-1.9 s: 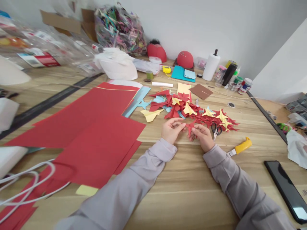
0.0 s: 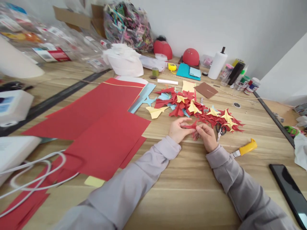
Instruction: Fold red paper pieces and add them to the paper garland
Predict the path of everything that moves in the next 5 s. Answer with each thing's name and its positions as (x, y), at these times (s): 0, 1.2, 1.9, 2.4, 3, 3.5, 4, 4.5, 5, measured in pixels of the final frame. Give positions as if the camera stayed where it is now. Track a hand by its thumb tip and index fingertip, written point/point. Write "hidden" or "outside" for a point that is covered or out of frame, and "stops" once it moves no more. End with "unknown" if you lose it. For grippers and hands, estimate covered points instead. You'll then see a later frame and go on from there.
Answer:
left hand: (197, 131)/(192, 120) (196, 126)/(194, 120) (192, 123)/(191, 118) (192, 126)/(195, 124) (198, 131)/(195, 125) (194, 124)/(190, 123) (195, 129)/(193, 126) stops
right hand: (197, 127)/(196, 132) (197, 127)/(196, 131) (197, 126)/(197, 130) (198, 126)/(198, 129) (201, 128)/(193, 125) (199, 126)/(201, 124) (195, 129)/(196, 128) stops

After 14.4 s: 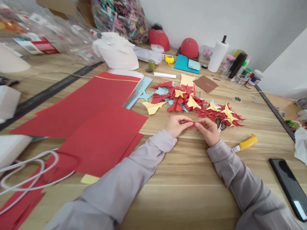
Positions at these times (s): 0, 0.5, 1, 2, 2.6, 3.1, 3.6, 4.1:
left hand: (195, 124)/(193, 122) (195, 125)/(193, 124) (196, 124)/(195, 124) (198, 128)/(195, 119) (197, 129)/(197, 122) (195, 121)/(194, 117) (196, 126)/(194, 119) (193, 126)/(199, 118)

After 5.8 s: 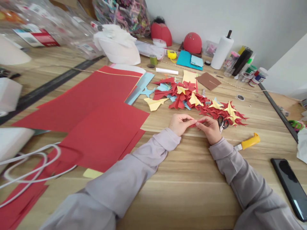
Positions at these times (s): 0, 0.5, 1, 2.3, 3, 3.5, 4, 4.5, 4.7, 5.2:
small folded red paper star: (196, 123) (196, 123) (196, 119) (196, 119) (193, 119) stops
left hand: (199, 121)/(196, 122) (198, 119)/(197, 120) (198, 122)/(196, 118) (197, 123)/(195, 117) (196, 120)/(194, 112) (197, 121)/(194, 113) (198, 123)/(194, 113) stops
right hand: (195, 124)/(198, 123) (196, 123)/(198, 122) (197, 123)/(198, 120) (201, 118)/(198, 123) (197, 123)/(197, 120) (197, 122)/(197, 120) (197, 122)/(196, 121) (196, 123)/(197, 123) (199, 121)/(197, 122) (196, 123)/(196, 124)

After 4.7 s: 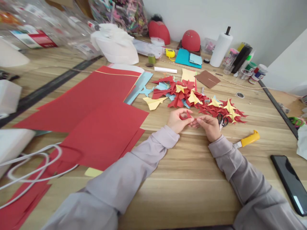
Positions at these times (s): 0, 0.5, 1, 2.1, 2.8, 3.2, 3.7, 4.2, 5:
small folded red paper star: (189, 116) (190, 117) (189, 117) (194, 116) (194, 120) (195, 117) (198, 116) (195, 116) (193, 121)
left hand: (196, 119)/(193, 113) (197, 120)/(193, 114) (196, 120)/(193, 114) (197, 121)/(192, 109) (194, 115)/(192, 114) (188, 115)/(190, 104) (197, 123)/(201, 121) (197, 118)/(192, 113) (196, 117)/(192, 116)
right hand: (198, 120)/(196, 120) (195, 121)/(195, 122) (198, 119)/(196, 122) (197, 119)/(198, 120) (195, 121)/(196, 122) (198, 118)/(199, 121) (196, 119)/(197, 118) (193, 125)/(191, 123) (194, 122)/(196, 122)

